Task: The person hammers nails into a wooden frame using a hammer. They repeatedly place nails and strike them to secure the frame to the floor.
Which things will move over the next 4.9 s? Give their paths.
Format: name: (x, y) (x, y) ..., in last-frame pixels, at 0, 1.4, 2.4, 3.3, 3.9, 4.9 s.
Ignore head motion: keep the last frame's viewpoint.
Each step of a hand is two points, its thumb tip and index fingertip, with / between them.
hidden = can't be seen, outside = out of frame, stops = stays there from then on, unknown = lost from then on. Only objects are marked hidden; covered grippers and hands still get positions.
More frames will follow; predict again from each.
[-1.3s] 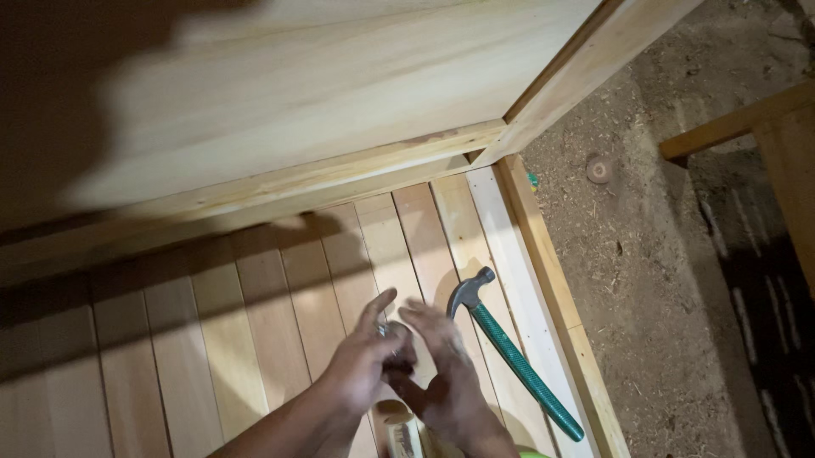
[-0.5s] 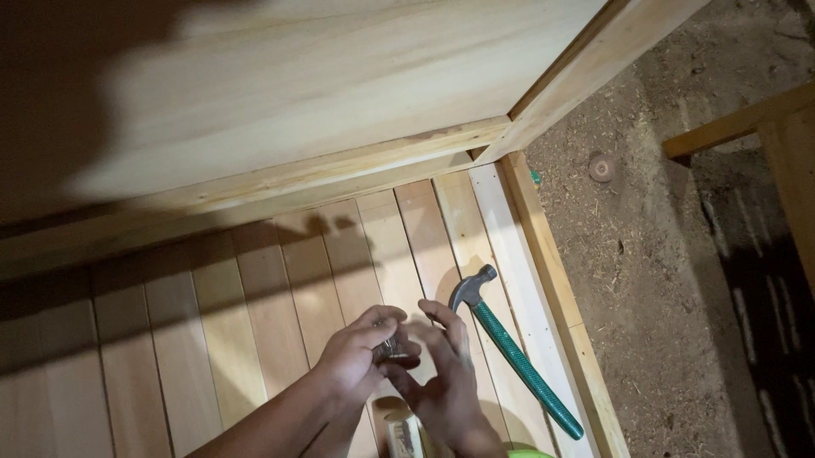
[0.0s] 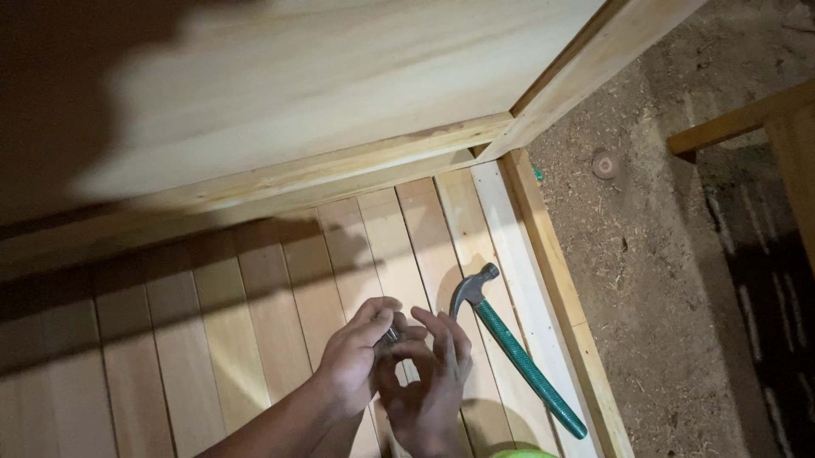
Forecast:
claw hammer with green handle: (509, 343) (509, 343) (475, 331) (513, 267) (503, 214) (502, 257)
handful of nails: (388, 337) (415, 366) (443, 180) hidden hidden (425, 220)
steel nail: hidden (438, 369) (464, 171) (465, 173) (466, 167) hidden
left hand: (384, 309)/(401, 310) (440, 384)/(444, 367) (463, 173)/(462, 169) (461, 175)/(462, 167) (461, 172)/(462, 167) (433, 207)/(434, 200)
right hand: (383, 366)/(388, 352) (445, 376)/(446, 379) (501, 383)/(505, 381) (502, 326)/(488, 328) (498, 270)/(489, 285) (496, 293)/(476, 311)

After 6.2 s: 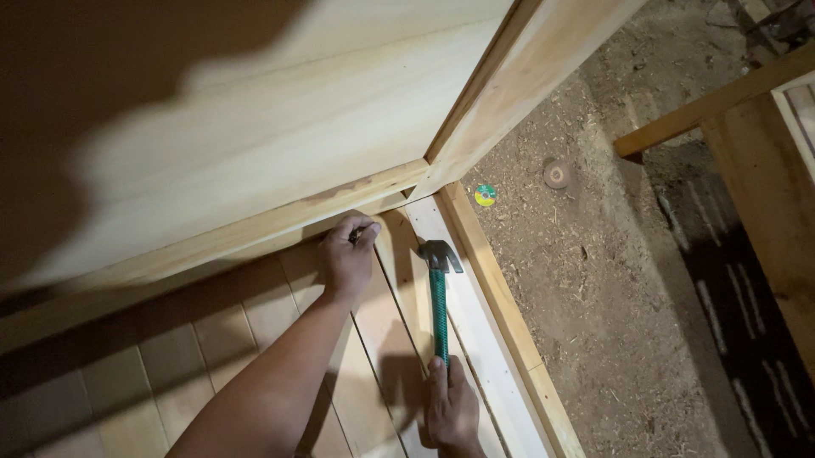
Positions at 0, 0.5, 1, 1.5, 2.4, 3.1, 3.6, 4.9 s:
claw hammer with green handle: (439, 312) (443, 311) (440, 310) (406, 286) (404, 283) (415, 320) (412, 319) (419, 318)
handful of nails: (354, 235) (361, 235) (362, 239) (352, 252) (335, 274) (331, 290) (343, 301) (325, 249)
left hand: (375, 228)/(369, 225) (381, 225)/(375, 220) (380, 228)/(372, 223) (378, 237)/(371, 231) (335, 260)/(337, 259) (348, 303)/(349, 278) (355, 300)/(355, 283) (344, 237)/(337, 234)
right hand: (439, 357)/(431, 373) (443, 358)/(435, 376) (438, 359)/(429, 379) (420, 341)/(420, 353) (418, 336)/(413, 357) (416, 364)/(403, 383) (412, 361)/(400, 380) (419, 361)/(403, 375)

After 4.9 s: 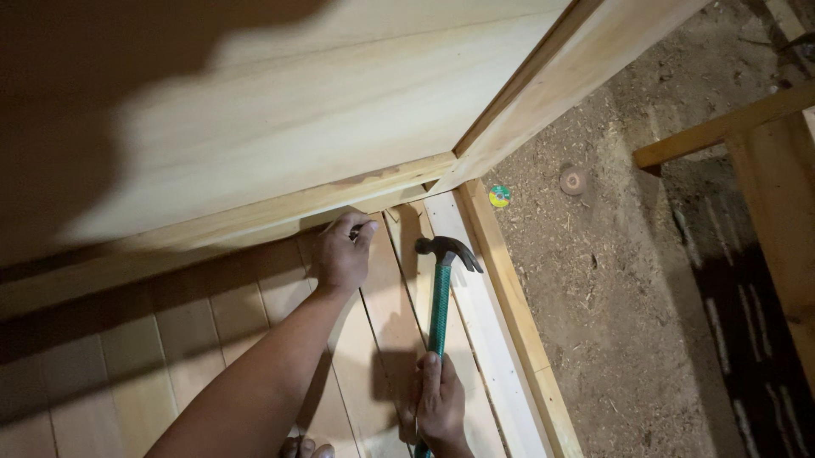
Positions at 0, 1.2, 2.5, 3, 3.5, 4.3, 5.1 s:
claw hammer with green handle: (439, 312) (408, 287) (415, 317) (419, 318) (420, 317) (420, 320) (415, 323)
handful of nails: (354, 233) hidden (338, 273) (333, 248) (354, 260) hidden (330, 251)
left hand: (374, 224)/(367, 220) (381, 232)/(376, 228) (348, 272)/(351, 260) (365, 241)/(361, 249) (368, 264)/(368, 259) (331, 242)/(329, 245) (347, 240)/(344, 235)
right hand: (435, 355)/(417, 366) (416, 341)/(414, 359) (419, 365)/(416, 380) (420, 366)/(418, 387) stops

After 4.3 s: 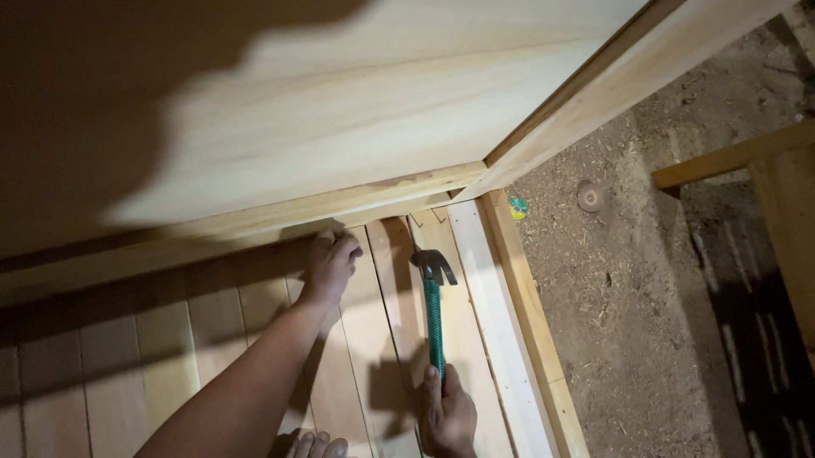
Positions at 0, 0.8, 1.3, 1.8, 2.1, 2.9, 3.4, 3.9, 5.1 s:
claw hammer with green handle: (434, 319) (430, 322) (429, 322) (415, 305) (403, 292) (408, 294) (441, 288) (437, 300) (425, 333)
handful of nails: hidden (352, 248) (352, 247) hidden hidden (324, 267) hidden hidden hidden
steel nail: hidden (369, 236) (369, 235) (366, 239) (365, 235) (395, 228) stops
steel nail: hidden hidden hidden hidden hidden hidden hidden (383, 362) (342, 243)
left hand: (354, 239)/(351, 243) (368, 238)/(366, 233) (367, 237)/(364, 231) (370, 240)/(368, 231) (368, 241)/(367, 233) (345, 261)/(344, 259) (393, 297)/(398, 313) (396, 353)/(397, 352) (354, 239)/(355, 232)
right hand: (433, 367)/(428, 384) (429, 368)/(425, 385) (428, 370)/(425, 385) (422, 363)/(419, 369) (412, 346)/(408, 352) (415, 344)/(414, 362) (404, 338)/(402, 340) (410, 344)/(403, 354) (417, 388)/(415, 391)

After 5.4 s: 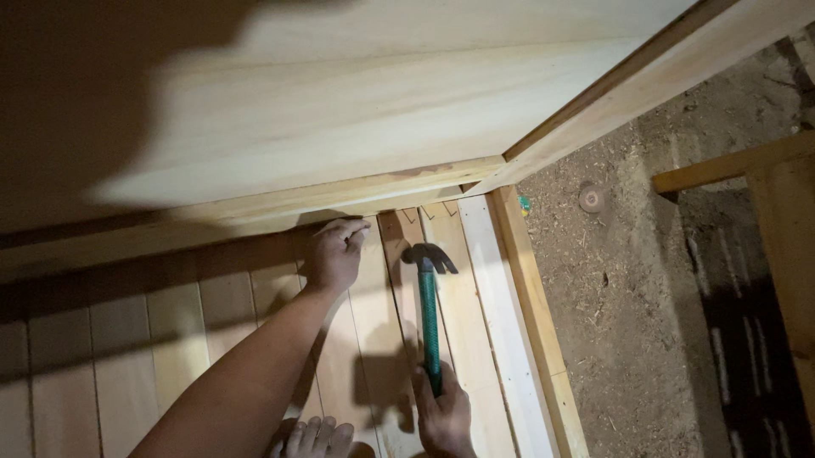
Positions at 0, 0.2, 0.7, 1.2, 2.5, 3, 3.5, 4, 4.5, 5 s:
claw hammer with green handle: (429, 317) (424, 299) (413, 290) (437, 311) (417, 326) (420, 325) (422, 324) (418, 324) (396, 302) (413, 312)
handful of nails: hidden hidden hidden (324, 245) (344, 294) (325, 237) (333, 242) (331, 242) (319, 247) (308, 251)
steel nail: (364, 228) (367, 228) (364, 228) (384, 234) stops
steel nail: hidden hidden hidden hidden hidden (341, 229) (349, 232) (347, 232) (344, 240) (379, 229)
left hand: (364, 229)/(365, 223) (364, 230)/(367, 223) (366, 232)/(369, 225) (344, 239)/(342, 238) (350, 279)/(352, 271) (350, 231)/(350, 228) (353, 233)/(351, 227) (351, 233)/(350, 227) (349, 237)/(350, 232) (328, 251)/(326, 249)
right hand: (421, 368)/(419, 375) (429, 356)/(414, 357) (419, 341)/(409, 346) (434, 361)/(421, 356) (418, 371)/(413, 380) (421, 374)/(419, 379) (423, 374)/(424, 374) (422, 374)/(419, 376) (406, 357)/(393, 357) (413, 368)/(400, 359)

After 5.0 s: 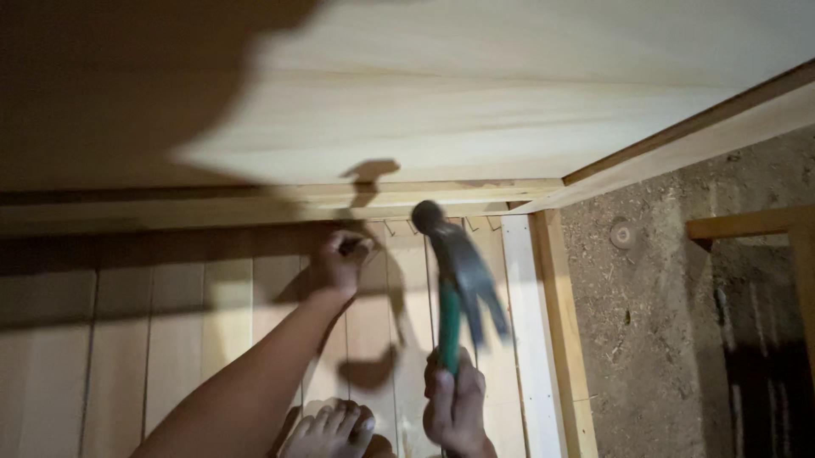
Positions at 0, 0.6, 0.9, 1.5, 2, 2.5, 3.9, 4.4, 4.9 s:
claw hammer with green handle: (450, 313) (433, 332) (431, 330) (424, 330) (426, 336) (425, 341) (420, 307) (461, 316) (438, 318)
handful of nails: (346, 246) (351, 299) (337, 312) (348, 291) (356, 274) hidden hidden hidden (338, 307)
left hand: (366, 249)/(363, 246) (356, 294)/(362, 279) (347, 296)/(352, 290) (354, 302)/(357, 298) (371, 252)/(373, 252) (379, 240)/(380, 233) (377, 243)/(376, 238) (373, 288)/(352, 277) (344, 284)/(351, 281)
right hand: (445, 366)/(431, 357) (425, 382)/(427, 387) (432, 373)/(430, 390) (423, 378)/(420, 393) (430, 385)/(430, 377) (426, 388)/(431, 374) (423, 358)/(416, 366) (448, 372)/(434, 361) (438, 369)/(429, 391)

